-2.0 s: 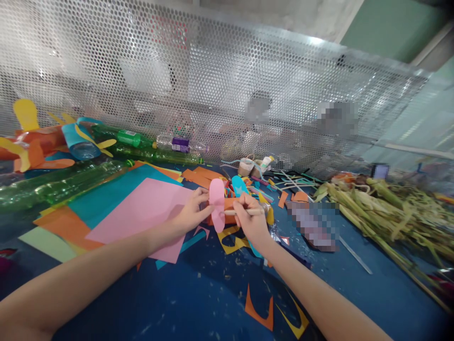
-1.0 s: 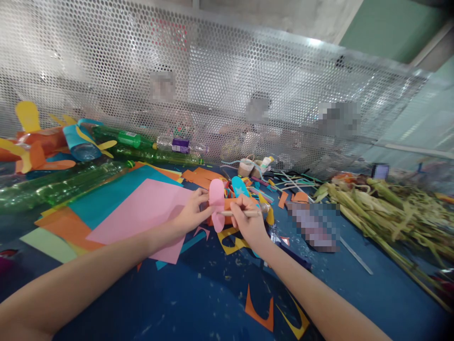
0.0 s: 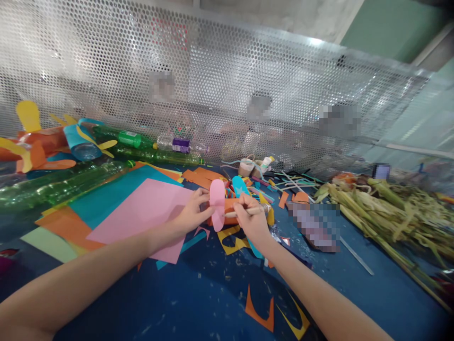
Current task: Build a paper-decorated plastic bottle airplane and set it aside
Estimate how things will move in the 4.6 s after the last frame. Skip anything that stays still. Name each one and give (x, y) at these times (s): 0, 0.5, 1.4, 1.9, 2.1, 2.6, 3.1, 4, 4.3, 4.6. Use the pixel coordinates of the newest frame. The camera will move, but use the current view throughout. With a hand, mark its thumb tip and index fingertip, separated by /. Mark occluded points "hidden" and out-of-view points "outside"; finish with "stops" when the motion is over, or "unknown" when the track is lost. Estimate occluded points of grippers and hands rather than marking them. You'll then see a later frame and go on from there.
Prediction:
left hand: (215, 207)/(219, 206) (216, 207)/(220, 206) (217, 207)/(213, 203) (219, 211)/(215, 210) (220, 211)/(215, 210) (221, 212)/(218, 211) (219, 211)/(215, 211) (223, 212)/(214, 211) (222, 213)/(215, 211) (217, 212)/(215, 210)

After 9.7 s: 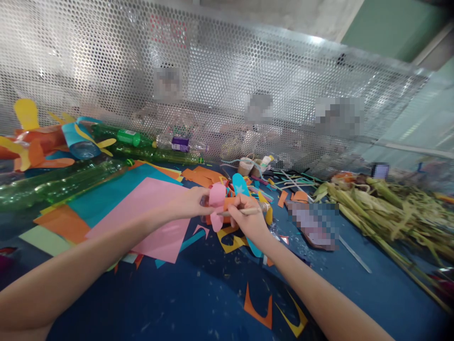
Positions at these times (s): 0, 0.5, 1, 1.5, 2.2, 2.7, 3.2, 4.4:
orange bottle airplane with pink tail and blue wings: (229, 207) (229, 208) (229, 208) (232, 210) (233, 208) (236, 213) (234, 224) (213, 184)
thin white pen: (239, 212) (246, 209) (242, 211) (279, 190) (265, 196) (268, 193) (263, 193) (253, 196)
left hand: (219, 211)/(215, 209) (217, 211)/(214, 208) (220, 211)/(214, 209) (213, 188)/(210, 191) (207, 185)/(199, 213) (211, 191)/(210, 200) unknown
right hand: (229, 206)/(236, 211) (232, 205)/(239, 209) (232, 206)/(238, 209) (270, 177)/(270, 181) (256, 193)/(258, 197) (258, 194)/(262, 195) (251, 191)/(255, 195) (236, 195)/(246, 199)

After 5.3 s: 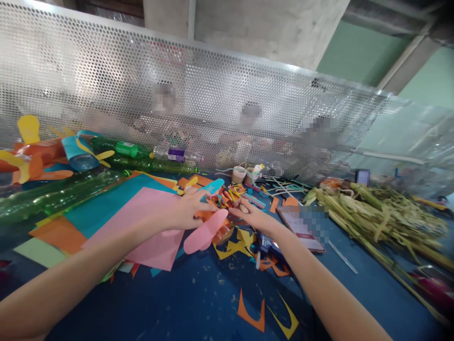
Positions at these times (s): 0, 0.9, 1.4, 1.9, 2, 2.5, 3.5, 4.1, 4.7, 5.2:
orange bottle airplane with pink tail and blue wings: (209, 212) (206, 203) (202, 206) (203, 210) stops
thin white pen: (243, 207) (258, 195) (247, 207) (241, 210) (241, 210) (239, 211) (244, 208) (239, 211) (240, 211) (242, 210)
left hand: (198, 216)/(218, 211) (208, 218)/(221, 194) (217, 209)/(216, 199) (216, 202)/(220, 201) (216, 202)/(220, 202) (217, 201)/(213, 203) (215, 202)/(218, 202) stops
right hand: (230, 208)/(236, 209) (249, 189)/(248, 191) (239, 199)/(240, 207) (230, 205)/(236, 209) (229, 206)/(235, 209) (227, 205)/(233, 210) (233, 202)/(238, 209) (228, 208)/(233, 213) (228, 206)/(233, 209) (231, 205)/(237, 211)

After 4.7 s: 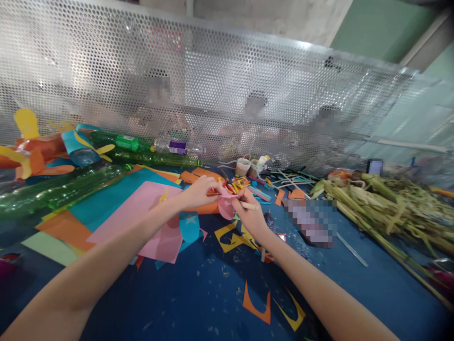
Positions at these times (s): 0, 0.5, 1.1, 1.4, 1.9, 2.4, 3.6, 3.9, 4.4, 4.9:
thin white pen: (245, 205) (248, 203) (245, 203) (245, 202) (247, 202) (249, 202) (247, 201) (248, 201) (253, 198) (246, 212)
right hand: (233, 199)/(238, 203) (235, 198)/(242, 204) (234, 199)/(240, 204) (234, 200)/(239, 203) (234, 196)/(239, 201) (236, 194)/(242, 202) (235, 195)/(241, 203) (235, 195)/(241, 203) (244, 189)/(247, 198) (236, 202)/(240, 207)

